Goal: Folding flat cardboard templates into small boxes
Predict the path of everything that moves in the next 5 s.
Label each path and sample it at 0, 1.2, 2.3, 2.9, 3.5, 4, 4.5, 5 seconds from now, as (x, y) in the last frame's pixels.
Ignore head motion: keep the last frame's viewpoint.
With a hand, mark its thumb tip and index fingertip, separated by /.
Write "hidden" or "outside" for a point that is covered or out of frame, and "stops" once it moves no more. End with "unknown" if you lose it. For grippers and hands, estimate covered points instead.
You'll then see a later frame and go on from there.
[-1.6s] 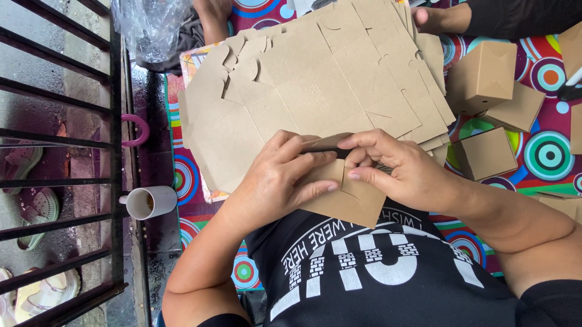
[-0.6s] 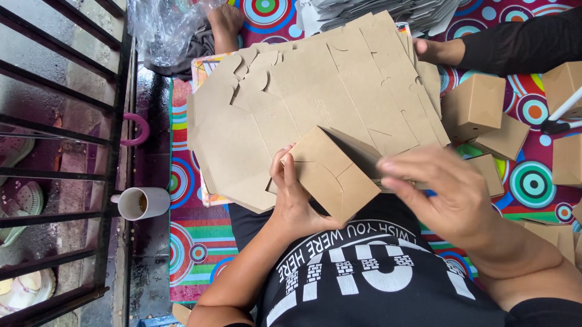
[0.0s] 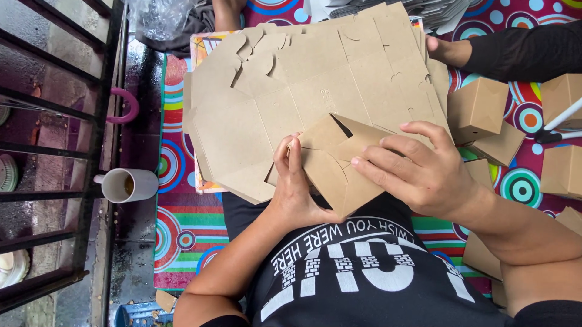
brown cardboard box: (341, 163) (347, 143) (349, 140) outside (558, 176) stops
brown cardboard box template: (305, 91) (305, 91) (305, 91) (305, 91) (305, 91) (334, 98) (353, 90) (380, 91)
left hand: (349, 209)/(293, 140) (333, 167)/(297, 120) (318, 157)/(274, 96) (352, 175)/(342, 137) (338, 179)/(332, 135) (340, 182)/(339, 145) (330, 132)/(325, 131) (350, 142)/(344, 144)
right hand: (380, 166)/(358, 159) (346, 183)/(361, 113) (378, 152)/(399, 96) (564, 137)/(523, 89) (421, 136)/(406, 124) (413, 125)/(411, 126) (409, 117)/(412, 113) (397, 134)/(393, 137)

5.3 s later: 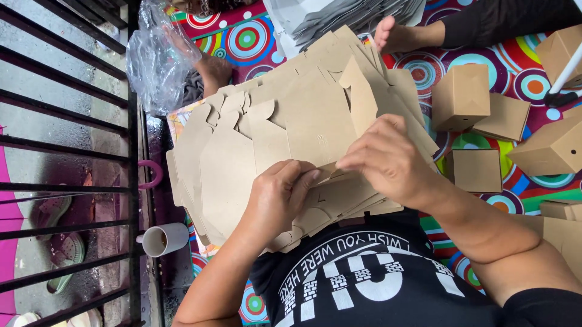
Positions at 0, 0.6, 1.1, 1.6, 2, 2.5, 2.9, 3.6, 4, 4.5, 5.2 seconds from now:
brown cardboard box template: (286, 141) (230, 152) (193, 167) (177, 119) (124, 145) (210, 178) (140, 242) (160, 225) (159, 205) (176, 201) (182, 206)
left hand: (317, 173)/(313, 175) (294, 212)/(293, 202) (245, 192)/(220, 165) (279, 166)/(258, 143) (277, 191)/(270, 170) (246, 192)/(252, 180) (277, 216)/(294, 201) (249, 211)/(236, 218) (264, 201)/(247, 213) (274, 198)/(256, 204) (278, 206)/(275, 223)
right hand: (340, 166)/(340, 167) (347, 165)/(350, 162) (356, 149)/(357, 139) (311, 153)/(309, 148) (283, 171)/(276, 165) (329, 196)/(333, 142) (282, 219)/(277, 211) (308, 180)/(301, 168) (279, 201)/(270, 169) (290, 203)/(262, 176) (313, 253)/(269, 197)

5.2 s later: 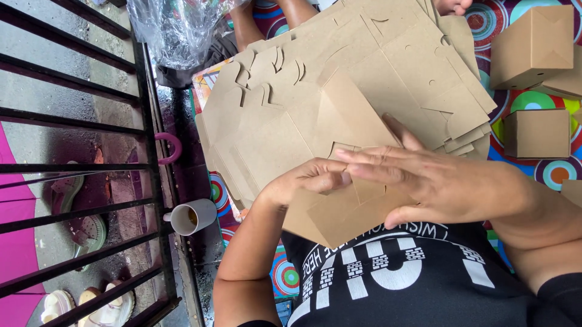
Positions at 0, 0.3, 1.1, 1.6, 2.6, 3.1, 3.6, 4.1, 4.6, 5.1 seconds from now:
brown cardboard box template: (346, 186) (355, 179) (358, 177) (360, 170) (343, 178) (349, 183) (328, 154) (319, 137) (316, 133) (321, 142)
left hand: (347, 178)/(344, 196) (316, 205)/(325, 198) (320, 186)/(319, 194) (261, 216)/(280, 209) (344, 200)/(313, 165) (343, 200)/(327, 169) (268, 185)/(317, 147) (250, 174)/(299, 139) (272, 168)/(314, 131) (278, 168)/(320, 133)
right hand: (391, 228)/(352, 167) (388, 228)/(357, 182) (368, 184)/(360, 134) (369, 220)/(356, 149) (359, 217)/(341, 159) (359, 223)/(338, 164) (342, 213)/(367, 198) (452, 163)/(472, 130) (357, 148)/(355, 130) (350, 174)/(347, 142)

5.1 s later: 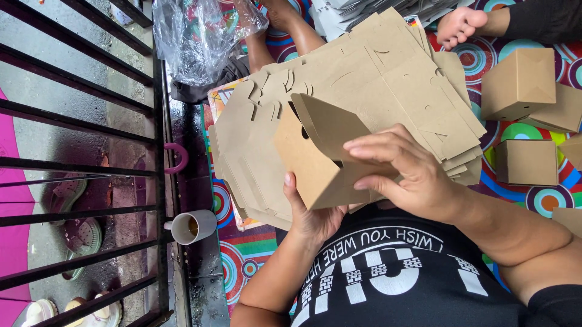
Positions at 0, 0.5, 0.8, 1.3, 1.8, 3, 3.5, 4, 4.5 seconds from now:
brown cardboard box template: (329, 153) (338, 159) (342, 165) (349, 167) (350, 173) (344, 151) (339, 159) (486, 60) outside
left hand: (287, 175)/(327, 146) (369, 211)/(290, 163) (370, 206)/(296, 161) (366, 207)/(302, 164) (373, 215)/(299, 168) (338, 192)/(284, 147) (336, 192)/(267, 142) (357, 200)/(344, 156) (361, 198)/(347, 159)
right hand: (354, 183)/(354, 152) (388, 164)/(377, 128) (371, 186)/(367, 151) (382, 154)/(358, 154) (373, 179)/(366, 146) (349, 192)/(361, 128) (370, 164)/(373, 119) (540, 87)/(518, 64) (443, 115)/(445, 105)

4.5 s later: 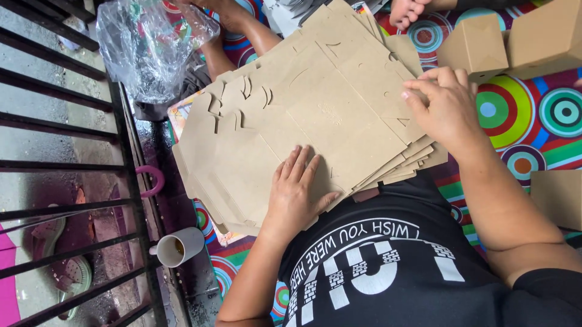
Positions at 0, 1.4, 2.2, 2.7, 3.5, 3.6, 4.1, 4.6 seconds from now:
brown cardboard box template: (300, 123) (289, 120) (299, 127) (282, 124) (310, 122) (315, 123) (308, 150) (289, 163)
left hand: (338, 193)/(318, 156) (315, 158)/(312, 176) (257, 192)/(232, 169) (298, 150)/(274, 135) (267, 172)/(278, 170) (277, 186)/(285, 167) (304, 167)/(308, 147) (291, 191)/(289, 183)
right hand: (406, 97)/(406, 86) (363, 129)/(368, 127) (399, 112)/(412, 102) (366, 123)/(369, 115) (447, 135)/(462, 95) (455, 106)/(469, 66) (347, 154)/(346, 152) (308, 182)/(299, 155)

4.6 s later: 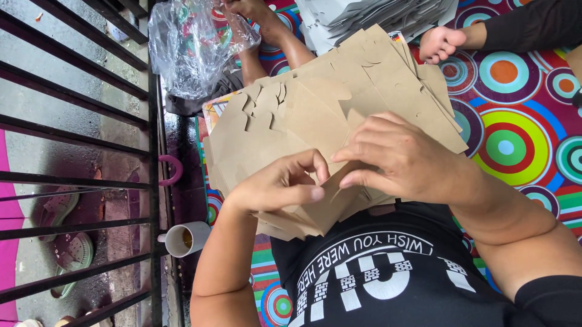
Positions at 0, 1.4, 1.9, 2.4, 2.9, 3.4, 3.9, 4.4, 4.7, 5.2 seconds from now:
brown cardboard box template: (318, 168) (329, 176) (328, 177) (331, 163) (327, 146) (324, 148) (317, 150) (326, 171) (319, 172) (331, 169)
left hand: (323, 192)/(321, 184) (317, 237)/(303, 194) (308, 188)/(287, 178) (266, 195)/(230, 168) (256, 192)/(292, 162) (258, 187)/(306, 155) (281, 178)/(326, 152) (319, 209)/(287, 153) (358, 209)/(280, 168) (356, 212)/(285, 173)
right hand: (341, 185)/(337, 159) (357, 216)/(325, 167) (344, 220)/(328, 172) (343, 218)/(336, 158) (367, 208)/(368, 205) (400, 134)/(420, 108) (344, 179)/(339, 155) (395, 193)/(369, 166) (352, 175)/(345, 149) (356, 150)/(339, 157)

